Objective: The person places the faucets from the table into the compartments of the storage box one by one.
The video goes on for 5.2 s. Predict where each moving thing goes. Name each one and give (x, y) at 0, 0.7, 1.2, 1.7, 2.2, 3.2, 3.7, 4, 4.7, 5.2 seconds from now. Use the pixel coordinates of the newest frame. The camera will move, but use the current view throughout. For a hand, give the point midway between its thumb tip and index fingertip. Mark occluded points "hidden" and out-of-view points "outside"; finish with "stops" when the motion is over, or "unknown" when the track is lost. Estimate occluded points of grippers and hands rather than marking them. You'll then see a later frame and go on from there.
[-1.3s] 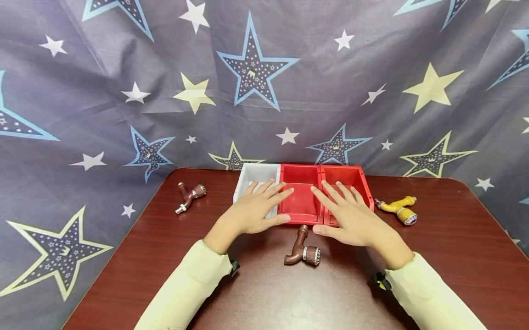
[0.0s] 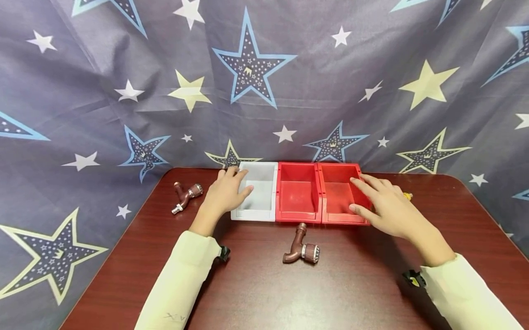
yellow faucet: (407, 196) (407, 196) (407, 196) (407, 196) (391, 201) (389, 201) (387, 193) (387, 183) (380, 164) (351, 172)
left hand: (244, 178) (233, 172) (231, 176) stops
right hand: (343, 194) (376, 190) (386, 195) (392, 207) (390, 214) (390, 211) (392, 201) (393, 191) (384, 173) (357, 179)

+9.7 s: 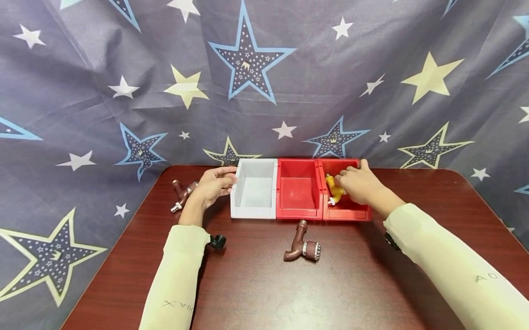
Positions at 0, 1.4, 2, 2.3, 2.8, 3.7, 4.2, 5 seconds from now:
right hand: (335, 187) (330, 192) (319, 211) (312, 226) (309, 237) (302, 254) (302, 255) (302, 247)

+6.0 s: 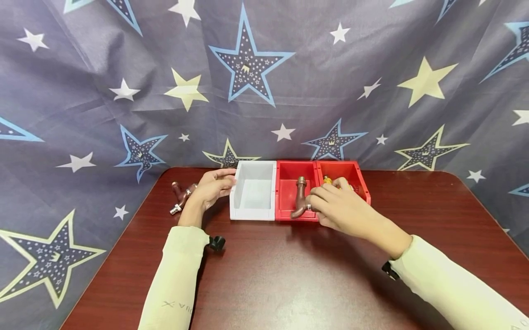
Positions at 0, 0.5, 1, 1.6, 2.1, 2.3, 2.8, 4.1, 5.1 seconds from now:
brown faucet with curved spout: (303, 200) (298, 185) (296, 183) (289, 186) (287, 187) (289, 189) (289, 192) stops
right hand: (307, 207) (302, 195) (298, 191) (291, 193) (288, 193) (290, 194) (287, 194) stops

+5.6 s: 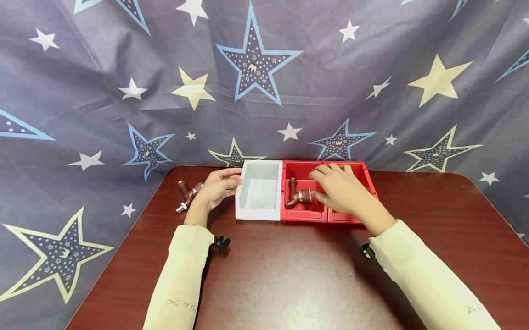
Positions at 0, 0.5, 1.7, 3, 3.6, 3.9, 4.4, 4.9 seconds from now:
left hand: (235, 176) (236, 176) (236, 176) (235, 176) (216, 171) (209, 175) (203, 185) (201, 189)
right hand: (304, 185) (330, 176) (362, 176) (362, 182) stops

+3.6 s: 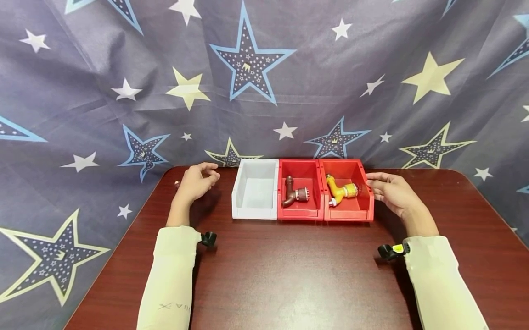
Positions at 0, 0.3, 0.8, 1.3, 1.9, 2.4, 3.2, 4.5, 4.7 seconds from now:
brown faucet with silver nozzle: (177, 184) (177, 184) (177, 184) (182, 193) (184, 195) (202, 178) (227, 165) (273, 177) (272, 182)
left hand: (212, 171) (205, 175) (200, 185) (198, 189) (194, 188) (200, 177) (221, 167) (262, 180) (262, 182)

